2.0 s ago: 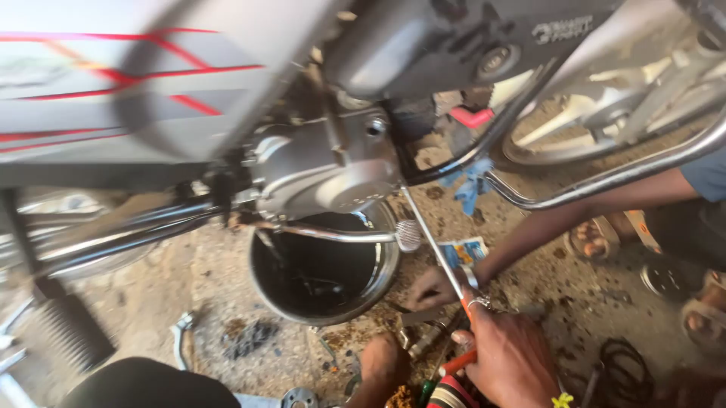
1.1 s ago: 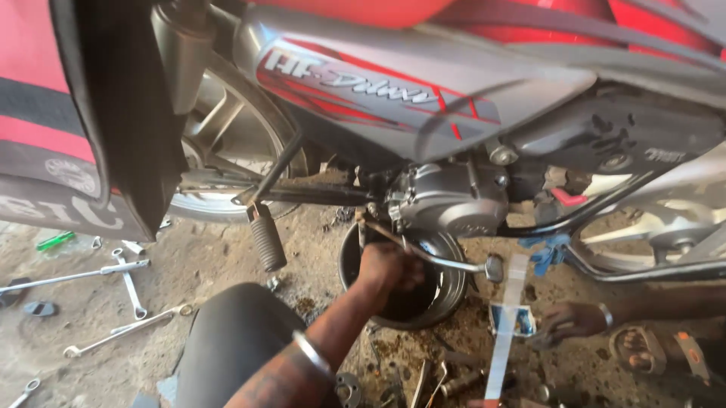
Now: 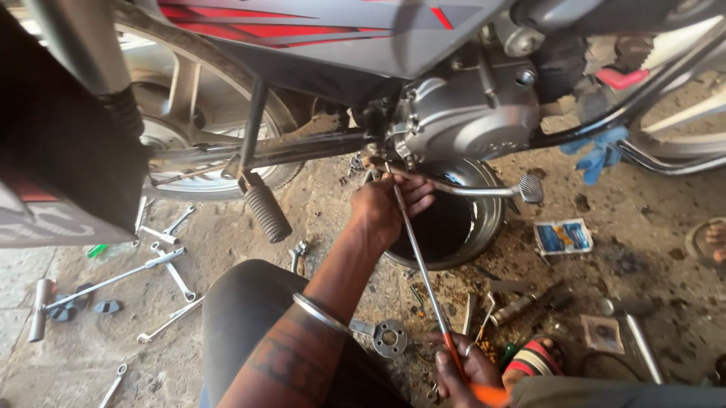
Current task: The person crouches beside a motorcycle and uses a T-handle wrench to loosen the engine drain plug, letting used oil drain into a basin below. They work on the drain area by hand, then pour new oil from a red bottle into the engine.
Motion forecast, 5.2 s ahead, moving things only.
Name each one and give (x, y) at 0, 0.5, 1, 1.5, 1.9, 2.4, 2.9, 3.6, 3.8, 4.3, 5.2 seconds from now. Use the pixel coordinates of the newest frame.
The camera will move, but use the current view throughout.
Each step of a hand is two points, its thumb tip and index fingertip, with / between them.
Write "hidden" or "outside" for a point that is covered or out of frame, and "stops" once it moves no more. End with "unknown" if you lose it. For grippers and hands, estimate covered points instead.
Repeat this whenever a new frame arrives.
T-handle wrench with orange handle: (429, 289) (422, 244) (419, 244) (419, 243) (422, 238) (441, 227) (430, 222) (442, 220) (438, 216) (433, 221) (435, 222)
left hand: (384, 177)/(398, 177) (401, 138)/(409, 149) (404, 137)/(409, 147) (407, 135)/(413, 145) (407, 136)/(411, 146) (456, 233)/(453, 256) (450, 234)/(450, 251) (455, 217)/(456, 241) (448, 216)/(450, 231) (435, 203)/(444, 220) (439, 195)/(445, 208)
right hand: (438, 357)/(431, 337) (422, 292)/(413, 276) (412, 292)/(412, 272) (409, 289)/(409, 270) (421, 287)/(426, 268) (478, 252)/(447, 257) (417, 332)/(435, 296) (456, 317)/(456, 320) (417, 331)/(412, 303) (409, 335)/(411, 311) (445, 323)/(456, 310)

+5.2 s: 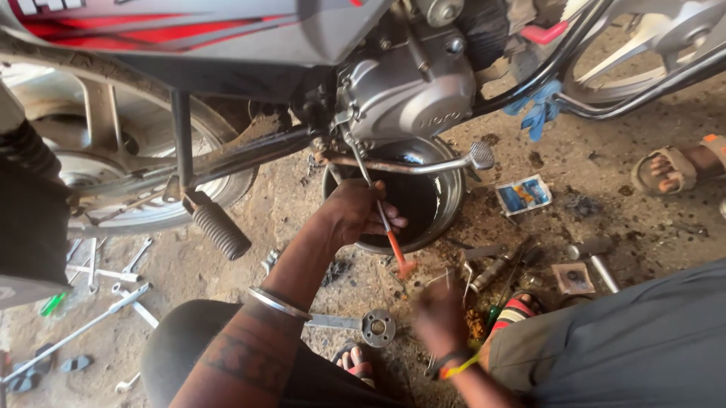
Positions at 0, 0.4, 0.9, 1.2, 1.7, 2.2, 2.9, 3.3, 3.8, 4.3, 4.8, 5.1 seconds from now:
T-handle wrench with orange handle: (379, 210) (376, 206) (377, 213) (377, 215) (371, 218) (363, 209) (364, 211) (364, 209) (360, 205) (364, 219) (366, 210) (354, 208)
left hand: (377, 182)/(385, 194) (374, 178)/(382, 188) (369, 182)/(376, 189) (367, 181)/(377, 187) (365, 181)/(372, 190) (358, 179)/(365, 188) (348, 218)/(376, 240) (362, 221)/(390, 220) (368, 226)/(378, 213) (351, 204)/(368, 197) (354, 207)/(370, 203) (359, 213)/(380, 269)
right hand: (406, 306)/(414, 290) (384, 315)/(388, 295) (397, 294)/(405, 276) (395, 286)/(402, 263) (384, 304)/(398, 249) (363, 255)/(385, 250) (372, 257)/(375, 241) (377, 258)/(387, 236) (373, 261)/(365, 246) (369, 263)/(372, 243) (382, 255)/(382, 230) (358, 256)/(373, 260)

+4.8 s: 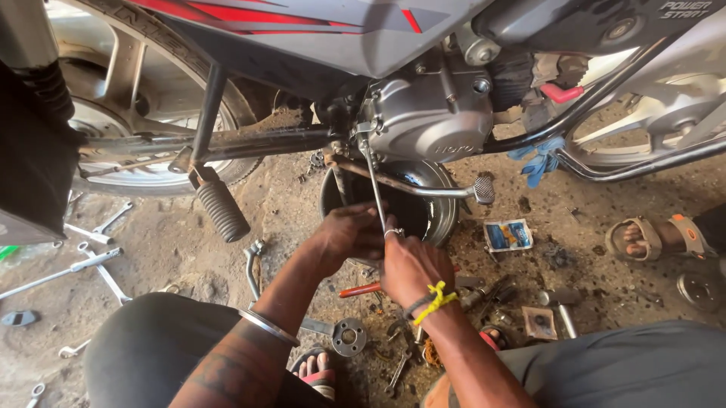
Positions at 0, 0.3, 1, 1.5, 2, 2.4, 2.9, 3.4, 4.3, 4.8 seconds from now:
T-handle wrench with orange handle: (381, 215) (372, 211) (374, 211) (380, 213) (405, 197) (398, 184) (392, 183) (396, 181) (481, 170) (491, 175)
left hand: (371, 210)/(384, 209) (379, 217)/(383, 275) (395, 249)/(383, 216) (389, 205)/(379, 249) (400, 174)/(407, 183) (393, 190)/(390, 160) (443, 253)/(448, 236) (449, 267)/(444, 214) (543, 286)/(540, 192) (540, 274)/(553, 220)
right hand: (389, 262)/(393, 238) (367, 258)/(380, 265) (375, 263)/(386, 237) (388, 261)/(393, 253) (408, 254)/(420, 207) (398, 239)/(404, 189) (387, 260)/(391, 239) (410, 248)/(401, 235) (478, 254)/(478, 244) (489, 258)/(485, 247)

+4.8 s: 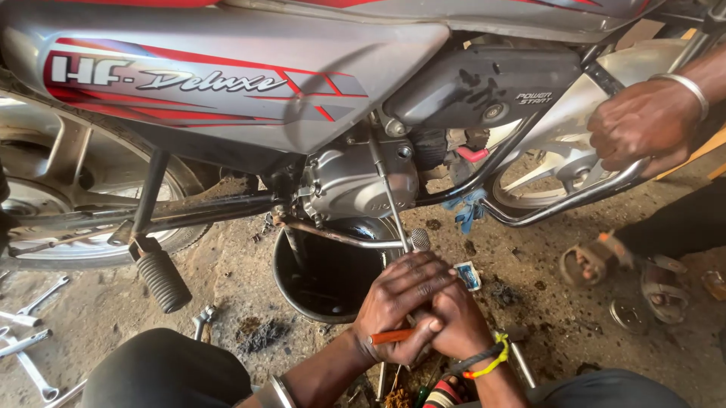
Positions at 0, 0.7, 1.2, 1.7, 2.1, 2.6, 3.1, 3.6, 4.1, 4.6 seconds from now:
T-handle wrench with orange handle: (402, 232) (406, 227) (440, 239) (443, 229) (445, 235) (452, 236) (466, 254) (584, 285) outside outside
left hand: (437, 322)/(447, 271) (452, 329)/(452, 262) (430, 251)/(429, 240) (451, 232)/(462, 241) (448, 249)/(474, 262) (461, 264)/(490, 264) (431, 269)/(438, 285) (379, 277)/(371, 272) unknown
right hand: (415, 307)/(411, 297) (413, 304)/(409, 283) (442, 283)/(441, 243) (458, 268)/(457, 243) (456, 283)/(454, 254) (463, 293)/(457, 233) (480, 306)/(480, 251) (638, 373)/(614, 322) outside outside

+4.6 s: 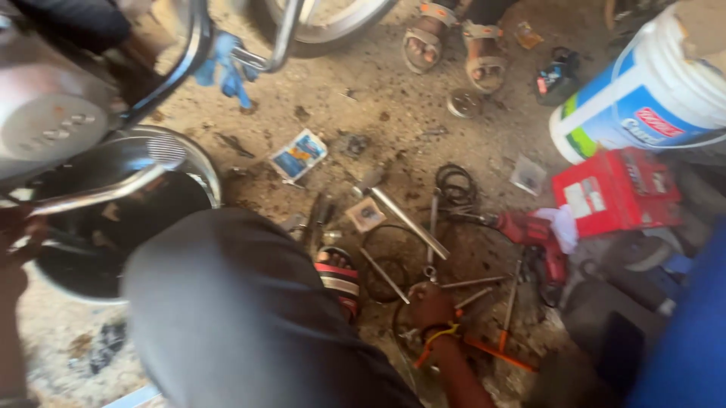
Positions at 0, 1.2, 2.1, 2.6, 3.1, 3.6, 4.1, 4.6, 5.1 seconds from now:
small clear packet with dark seal: (365, 214) hidden (240, 192) hidden hidden hidden hidden hidden hidden
right hand: (405, 290)/(409, 291) (404, 203)/(410, 197) (331, 147)/(332, 142) outside outside outside (17, 393)/outside outside outside

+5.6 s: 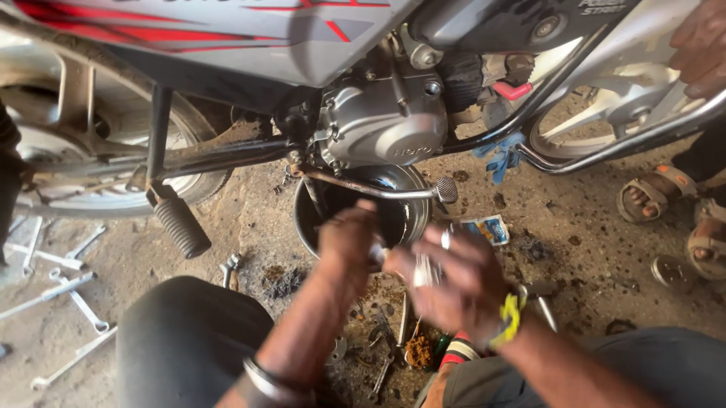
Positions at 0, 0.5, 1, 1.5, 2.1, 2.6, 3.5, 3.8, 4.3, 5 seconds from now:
small clear packet with dark seal: (415, 267) (449, 223) (420, 228) (410, 214) (397, 212) (453, 177) (396, 208) (397, 211) (396, 214) (404, 215)
left hand: (375, 202)/(383, 216) (381, 290)/(365, 287) (405, 216)/(413, 227) (380, 211)/(398, 205) (370, 205)/(399, 200) (352, 202)/(377, 195) (389, 211)/(399, 216) (389, 215)/(395, 222) (405, 230)/(399, 234) (405, 222)/(411, 228)
right hand: (400, 264)/(402, 250) (451, 218)/(442, 216) (432, 234)/(428, 200) (429, 212)/(430, 200) (411, 214)/(411, 199) (459, 184)/(466, 161) (409, 217)/(415, 187) (410, 223)/(408, 199) (404, 220)/(401, 211) (418, 230)/(414, 220)

